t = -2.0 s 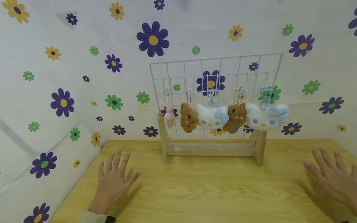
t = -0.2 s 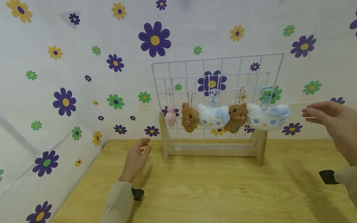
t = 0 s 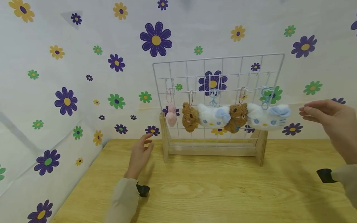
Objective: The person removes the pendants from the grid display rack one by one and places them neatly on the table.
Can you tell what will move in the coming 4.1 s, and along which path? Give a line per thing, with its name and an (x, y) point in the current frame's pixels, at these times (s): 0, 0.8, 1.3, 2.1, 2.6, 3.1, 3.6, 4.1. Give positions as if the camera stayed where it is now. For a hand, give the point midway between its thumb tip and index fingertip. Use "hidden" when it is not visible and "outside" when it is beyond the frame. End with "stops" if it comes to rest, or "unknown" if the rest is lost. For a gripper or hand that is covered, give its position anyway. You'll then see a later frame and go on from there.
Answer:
left hand: (156, 138) (161, 132) (164, 130) (167, 131) stops
right hand: (301, 107) (288, 98) (282, 94) (274, 93) (267, 94) (266, 92) (270, 89) (275, 89)

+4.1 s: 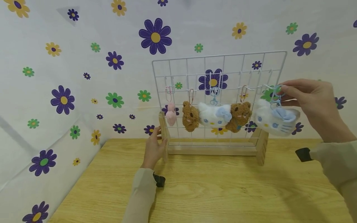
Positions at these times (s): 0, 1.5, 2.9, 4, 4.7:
white Hello Kitty plush pendant: (276, 118) (278, 137) (287, 151) (293, 173) (297, 182)
right hand: (277, 87) (281, 110) (286, 128) (289, 144) (288, 151)

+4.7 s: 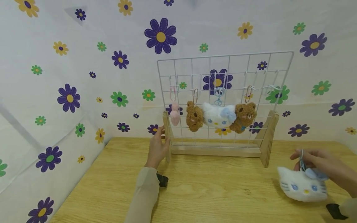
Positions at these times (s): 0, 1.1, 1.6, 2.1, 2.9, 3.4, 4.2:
white Hello Kitty plush pendant: (303, 185) hidden (298, 196) (292, 195) stops

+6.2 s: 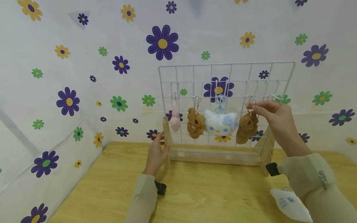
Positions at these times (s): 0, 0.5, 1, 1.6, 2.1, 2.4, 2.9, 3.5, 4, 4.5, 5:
brown teddy bear pendant with blue bag: (247, 127) (252, 132) (252, 136) (263, 149) (263, 156) (264, 156) (268, 163) (270, 175) (269, 180) (270, 186) (268, 194)
right hand: (249, 106) (249, 108) (253, 108) (259, 113) (258, 121) (261, 124) (263, 131) (264, 141) (263, 147) (261, 151) (258, 157)

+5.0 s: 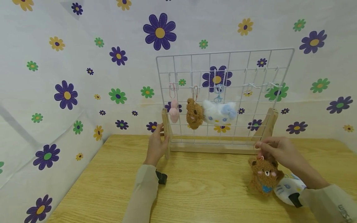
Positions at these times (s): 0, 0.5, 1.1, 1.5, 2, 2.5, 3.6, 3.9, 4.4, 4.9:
brown teddy bear pendant with blue bag: (266, 176) (262, 180) (260, 188) stops
right hand: (255, 143) (251, 152) (249, 162) (252, 143) (248, 122) (244, 107) (234, 94) (229, 93) (224, 93) (222, 94)

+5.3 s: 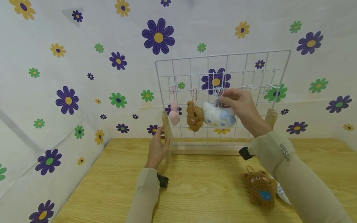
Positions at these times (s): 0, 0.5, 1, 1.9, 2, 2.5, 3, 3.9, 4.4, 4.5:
white Hello Kitty plush pendant: (219, 116) (219, 118) (221, 119) (225, 131) (225, 133) (228, 143) (230, 152) (233, 165) (234, 172) (233, 174)
right hand: (218, 99) (220, 98) (222, 98) (224, 110) (226, 112) (227, 120) (229, 127) (234, 139) (232, 146) (231, 148)

